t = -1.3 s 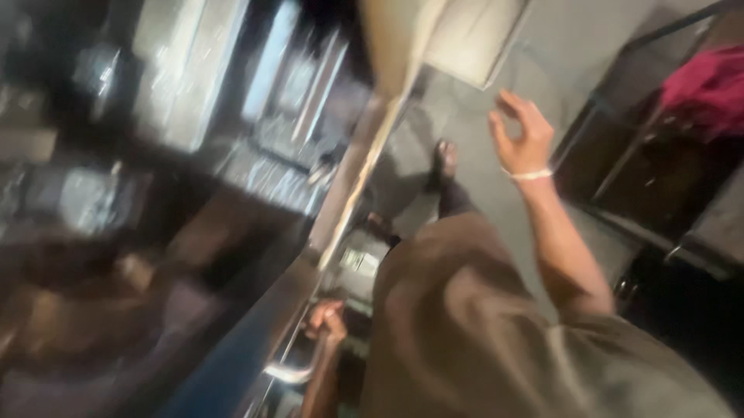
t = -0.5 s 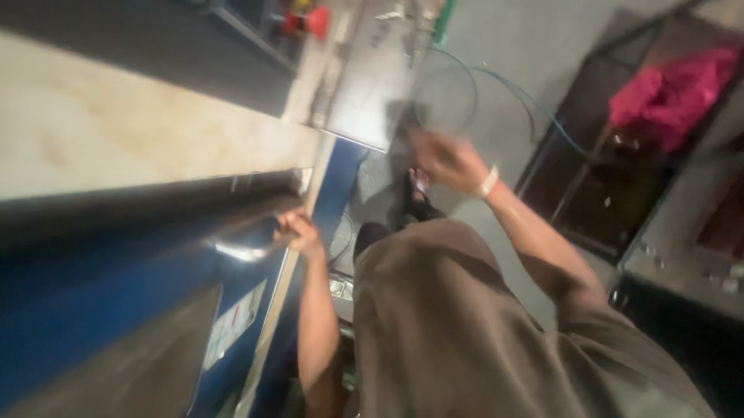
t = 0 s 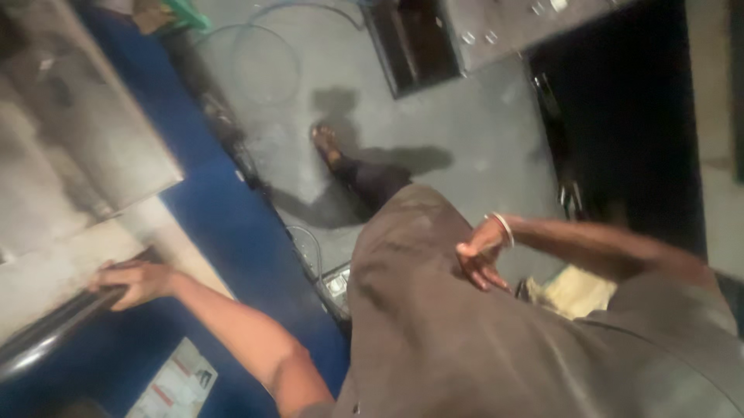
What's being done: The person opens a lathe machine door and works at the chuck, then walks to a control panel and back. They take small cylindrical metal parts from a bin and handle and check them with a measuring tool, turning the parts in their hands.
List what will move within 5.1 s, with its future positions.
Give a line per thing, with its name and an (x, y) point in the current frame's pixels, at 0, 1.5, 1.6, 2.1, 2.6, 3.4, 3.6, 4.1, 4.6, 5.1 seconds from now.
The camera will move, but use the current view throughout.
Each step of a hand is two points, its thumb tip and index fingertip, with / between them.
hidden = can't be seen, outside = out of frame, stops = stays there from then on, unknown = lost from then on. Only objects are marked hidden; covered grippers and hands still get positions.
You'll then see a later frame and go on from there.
blue sliding lathe door: (116, 366) (229, 223) stops
slim steel plug gauge: hidden outside (572, 1) (502, 37) (521, 11) (542, 3) outside outside (569, 43) outside
small steel bushing: hidden hidden hidden (457, 15) outside outside outside outside outside outside
left hand: (73, 274)/(78, 269) (409, 79)/(412, 67) (428, 77)/(433, 62) (451, 3)/(450, 10) outside outside outside outside outside outside
right hand: (457, 256)/(482, 289) (559, 32)/(560, 16) (565, 15)/outside (518, 47)/(514, 36) (520, 22)/(508, 22) (535, 11)/(515, 27) outside/(520, 7) outside/(522, 9) (561, 37)/(545, 58) outside

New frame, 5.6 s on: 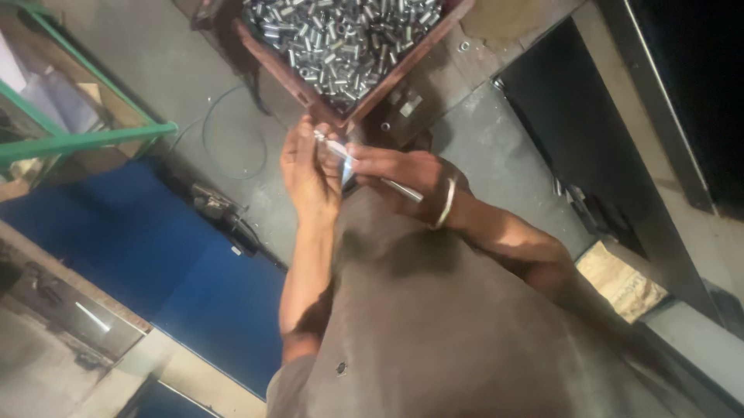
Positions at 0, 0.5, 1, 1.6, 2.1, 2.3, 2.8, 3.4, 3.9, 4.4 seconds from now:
slim steel plug gauge: (370, 168) (420, 100) hidden hidden hidden hidden (445, 84) stops
small dark snap gauge: hidden hidden (412, 132) (399, 148) (427, 88) (424, 92) hidden hidden hidden hidden
small steel bushing: (319, 137) (332, 137) (355, 147) (345, 139) (337, 174) (330, 212) (325, 255) (345, 289) (335, 176) (371, 158)
left hand: (307, 130)/(311, 123) (331, 138)/(328, 129) (356, 156)/(351, 135) (341, 146)/(334, 125) (347, 177)/(332, 165) (337, 203)/(317, 195) (338, 248)/(315, 237) (339, 274)/(327, 244) (322, 172)/(333, 166) (365, 156)/(363, 168)
right hand: (361, 178)/(357, 164) (418, 118)/(405, 104) (413, 143)/(417, 118) (400, 155)/(401, 132) (424, 84)/(420, 73) (421, 82)/(419, 67) (346, 233)/(336, 234) (337, 260)/(322, 284) (375, 151)/(367, 144) (404, 155)/(401, 141)

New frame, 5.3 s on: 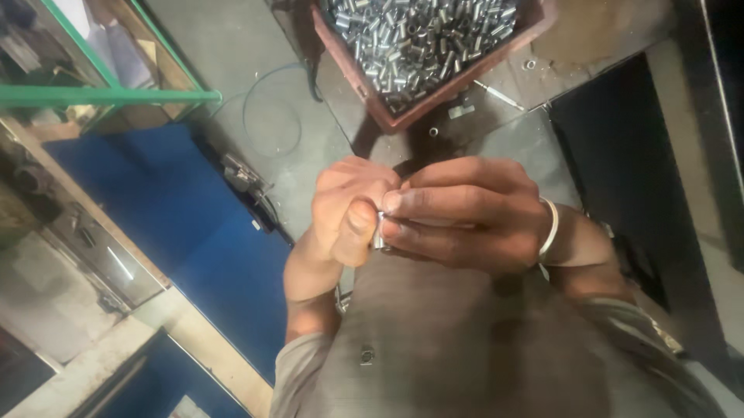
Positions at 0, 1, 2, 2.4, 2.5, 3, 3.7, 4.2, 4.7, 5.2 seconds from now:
slim steel plug gauge: (499, 95) (499, 95) (499, 95) (499, 95) (499, 95) (499, 95) (499, 95) (499, 102) (492, 146) (465, 150)
small steel bushing: (434, 131) hidden (401, 178) (424, 202) (418, 209) (392, 227) (398, 189) (401, 160) (405, 154) (408, 155)
small steel bushing: (530, 64) (526, 69) (486, 159) (439, 208) (434, 212) (407, 231) (409, 188) (412, 158) (413, 154) hidden
left hand: (367, 204)/(370, 221) (435, 138)/(435, 122) (391, 179)/(396, 175) (408, 188)/(411, 186) (407, 191)/(409, 194) (395, 215)/(381, 213) (398, 186)/(402, 173) (397, 165)/(412, 150) (403, 158)/(414, 144) (397, 161)/(414, 144)
right hand: (380, 225)/(380, 223) (525, 77)/(527, 60) (492, 173)/(485, 165) (442, 196)/(439, 182) (438, 199)/(437, 191) (419, 211)/(406, 214) (429, 174)/(419, 168) (508, 117)/(515, 106) (501, 147)/(507, 136) (482, 151)/(487, 141)

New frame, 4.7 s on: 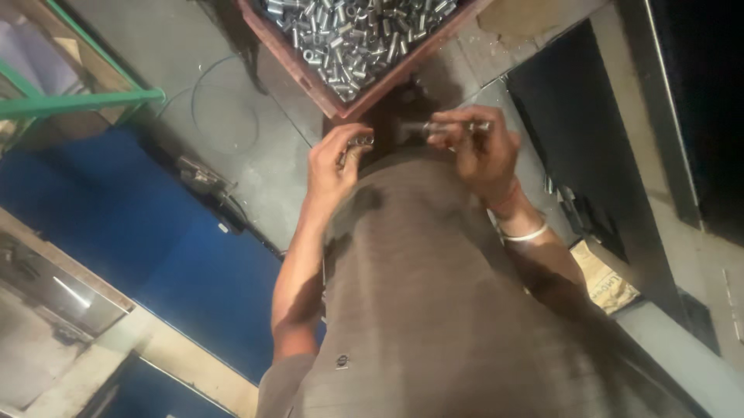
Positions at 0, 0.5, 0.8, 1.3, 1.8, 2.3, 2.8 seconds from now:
slim steel plug gauge: (444, 127) (414, 135) (412, 139) (404, 142) (399, 140) (395, 149) (388, 151)
small steel bushing: (358, 142) (362, 142) (366, 141) (353, 137) (348, 128) (342, 140) (336, 152)
left hand: (358, 146)/(366, 131) (351, 150)/(365, 130) (353, 145)/(369, 127) (350, 143)/(354, 125) (332, 140)/(348, 118) (331, 150)/(346, 130) (331, 157)/(341, 142)
right hand: (453, 126)/(458, 114) (434, 133)/(439, 121) (422, 141)/(433, 126) (428, 149)/(418, 133) (406, 147)/(400, 128) (398, 150)/(391, 134) (402, 159)/(389, 141)

